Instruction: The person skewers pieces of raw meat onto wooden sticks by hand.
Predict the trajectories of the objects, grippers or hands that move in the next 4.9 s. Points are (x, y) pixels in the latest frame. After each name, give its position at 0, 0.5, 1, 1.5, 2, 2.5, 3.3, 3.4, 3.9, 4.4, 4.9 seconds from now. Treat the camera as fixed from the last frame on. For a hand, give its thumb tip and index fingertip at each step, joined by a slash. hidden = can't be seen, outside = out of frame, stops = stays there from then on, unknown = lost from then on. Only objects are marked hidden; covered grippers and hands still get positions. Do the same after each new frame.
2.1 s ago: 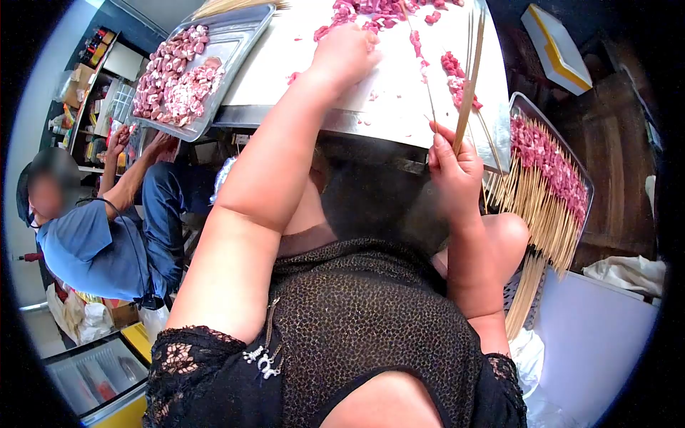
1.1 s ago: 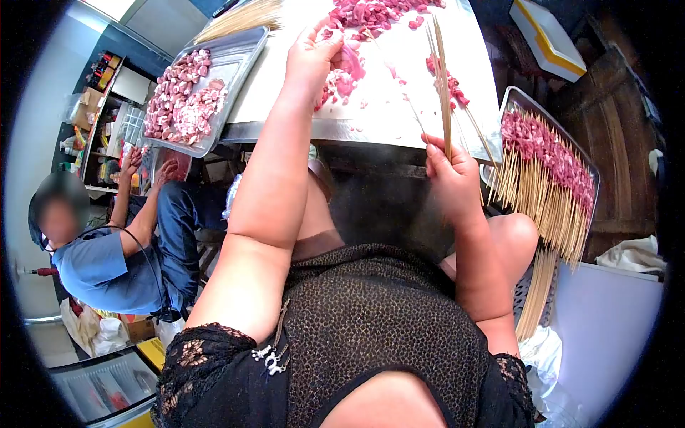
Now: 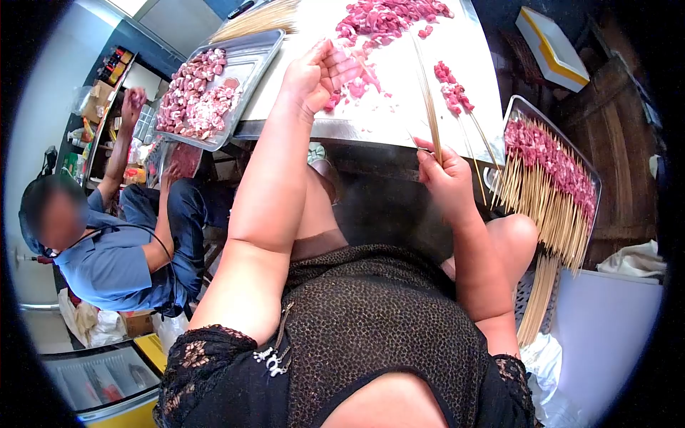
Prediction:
bundle of bare wooden skewers: (431, 112) (431, 110) (434, 111) (432, 112) (430, 113) (447, 104) (435, 111) (436, 111) stops
wooden skewer with meat: (377, 88) (377, 85) (382, 86) (379, 87) (378, 89) (393, 81) (384, 90) stops
raw meat piece: (345, 60) (350, 43) (357, 47) (360, 46) (361, 49) (371, 46) (353, 38) (356, 39) (359, 38) (367, 47) (355, 40)
left hand: (325, 43)/(340, 49) (339, 40)/(354, 39) (351, 46)/(363, 44) (355, 47)/(364, 50) (356, 47)/(363, 54) (365, 44)/(386, 38) (340, 34)/(358, 35) (344, 35)/(361, 36) (348, 36)/(361, 34) (355, 38)/(371, 37) (345, 35)/(363, 35)
right hand: (421, 155)/(414, 141) (421, 155)/(416, 144) (424, 156)/(418, 145) (417, 157)/(409, 146) (410, 160)/(402, 148) (425, 151)/(419, 138) (429, 161)/(423, 150) (430, 161)/(425, 150) (426, 157)/(421, 147) (427, 155)/(420, 144) (432, 158)/(426, 146)

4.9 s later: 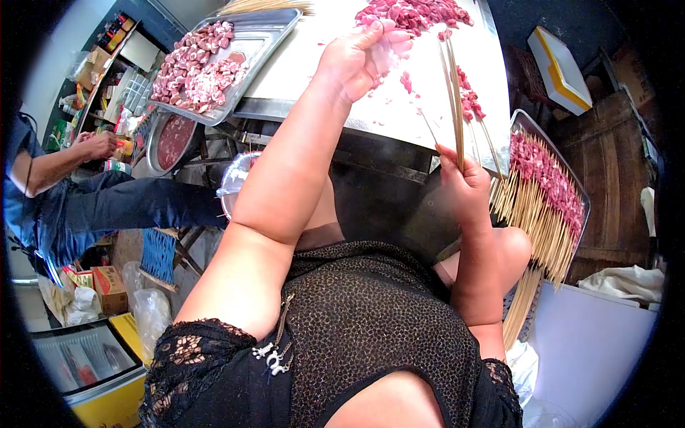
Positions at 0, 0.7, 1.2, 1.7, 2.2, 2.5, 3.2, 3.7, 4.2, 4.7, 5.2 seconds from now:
bundle of bare wooden skewers: (457, 111) (457, 112) (456, 112) (454, 112) (464, 112) (464, 110) (460, 113) (478, 122) (469, 120) (492, 111) (477, 73)
wooden skewer with meat: (407, 82) (406, 82) (406, 82) (406, 82) (420, 82) (421, 82) (426, 98) (435, 98) (428, 99) (479, 98) (485, 100)
left hand: (378, 23)/(393, 27) (385, 29)/(397, 28) (378, 27)/(393, 28) (386, 29)/(402, 30) (406, 36)/(426, 44) (402, 41)/(423, 43) (414, 42)/(439, 57) (417, 47)/(432, 57) (399, 40)/(424, 50) (311, 37)/(316, 35) (331, 82)/(333, 90)

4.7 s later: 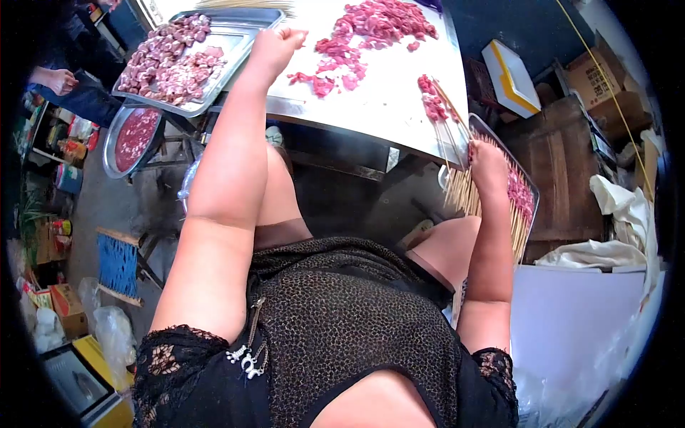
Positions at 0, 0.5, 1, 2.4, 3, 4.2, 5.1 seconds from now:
bundle of bare wooden skewers: (455, 113) (452, 82) (432, 99) (428, 105) (431, 101) stops
small raw meat piece: hidden (320, 82) (370, 33) (385, 51) (386, 47) (383, 53) (391, 79)
left hand: (304, 38)/(306, 36) (320, 80)/(320, 88) (370, 39)/(377, 35) (384, 51)/(393, 55) (389, 50)/(396, 49) (378, 48)/(388, 49) (385, 57)/(391, 54)
right hand: (480, 146)/(477, 139) (446, 119)/(434, 123) (418, 135)/(413, 125) (418, 137)/(413, 128) (414, 135)/(408, 127) stops

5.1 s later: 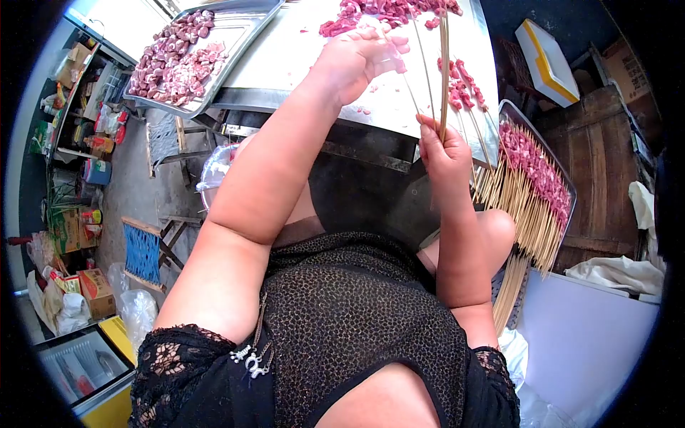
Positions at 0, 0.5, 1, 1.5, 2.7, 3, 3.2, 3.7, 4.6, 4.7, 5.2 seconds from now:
bundle of bare wooden skewers: (445, 83) (439, 85) (434, 87) (434, 87) (460, 82) (453, 83) (438, 88) (429, 91) (436, 90) stops
wooden skewer with meat: (402, 73) (396, 73) (389, 74) (391, 76) (415, 63) (409, 65) (395, 75) (386, 73) (394, 78) stops
small raw meat piece: (397, 62) (389, 67) (386, 69) (388, 70) (422, 85) (417, 88) (406, 93) (397, 95) (404, 97) stops
raw meat strip: hidden hidden hidden hidden hidden (358, 59) (333, 47) (362, 40) (375, 37) (373, 37) (373, 25)
left hand: (385, 36)/(395, 32) (355, 19)/(384, 24) (355, 19)/(386, 23) (369, 33)/(394, 39) (357, 74)/(356, 70) (351, 67)/(346, 68) (333, 31)/(344, 35) (351, 23)/(360, 27) (382, 43)/(388, 45) (380, 43)/(388, 49) (367, 24)/(380, 27)

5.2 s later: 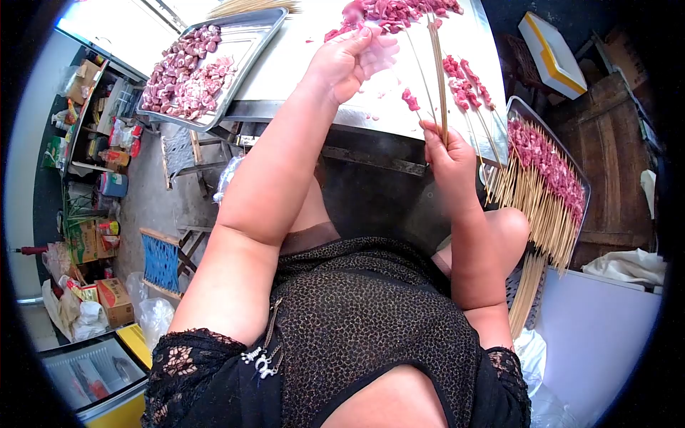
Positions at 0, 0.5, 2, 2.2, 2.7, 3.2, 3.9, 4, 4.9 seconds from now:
bundle of bare wooden skewers: (441, 90) (438, 88) (466, 87) (464, 88) (453, 91) (451, 89) (426, 98) stops
wooden skewer with meat: (397, 79) (397, 77) (415, 59) (413, 61) (405, 65) (400, 64) (368, 77) (368, 78) (373, 79)
small raw meat piece: (410, 100) (408, 96) (421, 72) (420, 76) (412, 79) (409, 80) (383, 93) stops
raw meat strip: (374, 32) (381, 36) (407, 41) (406, 45) (395, 49) (392, 49) (357, 65) (357, 64) (365, 66)
raw meat piece: hidden hidden hidden hidden (327, 50) (326, 38) (317, 28) (316, 26) (338, 27)
left hand: (368, 31)/(381, 33) (371, 35)/(386, 35) (374, 35)/(381, 41) (336, 78)/(334, 74) (325, 55)/(328, 56) (320, 37)/(330, 39) (319, 33)/(321, 16) (317, 31)/(319, 15) (331, 24)/(336, 16)
right hand: (427, 133)/(421, 125) (425, 130)/(419, 121) (439, 132)/(432, 122) (442, 133)/(435, 124) (436, 135)/(427, 126) (434, 137)/(426, 127) (419, 143)/(412, 136) stops

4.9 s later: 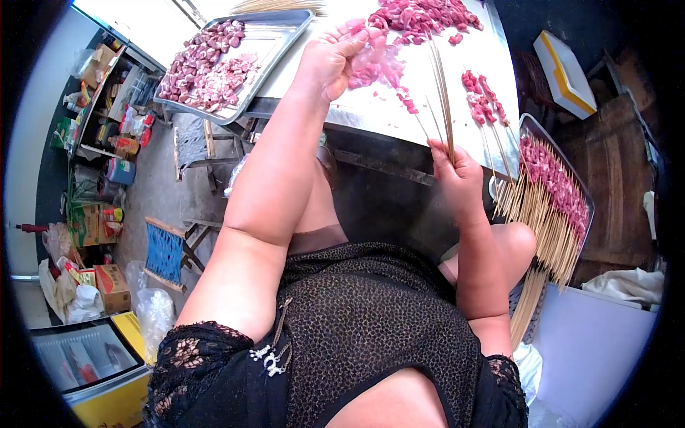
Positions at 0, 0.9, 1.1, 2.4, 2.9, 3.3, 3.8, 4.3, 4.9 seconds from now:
bundle of bare wooden skewers: (446, 110) (451, 108) (452, 106) (453, 104) (456, 110) (444, 116) (535, 92) (496, 61) (445, 101)
wooden skewer with meat: (398, 88) (402, 85) (403, 85) (405, 85) (411, 84) (406, 97) (488, 65) (487, 93) (487, 93)
small raw meat piece: (408, 102) (412, 100) (413, 101) (414, 98) (415, 94) (409, 101) (493, 81) hidden hidden
raw meat piece: (369, 34) (376, 29) (383, 35) (380, 32) (396, 42) hidden hidden hidden hidden
left hand: (364, 31)/(368, 23) (367, 28)/(382, 30) (376, 32)/(388, 35) (367, 28)/(386, 28) (389, 36)/(407, 39) (381, 40)/(400, 53) (351, 11)/(383, 21) (366, 60)/(366, 54) (367, 36)/(378, 44)
right hand: (436, 150)/(431, 143) (440, 151)/(434, 144) (438, 151)/(432, 143) (440, 148)/(434, 142) (438, 149)/(427, 143) (428, 154)/(419, 147) (508, 146)/(502, 135) (484, 113)/(469, 110) (441, 140)/(435, 135)

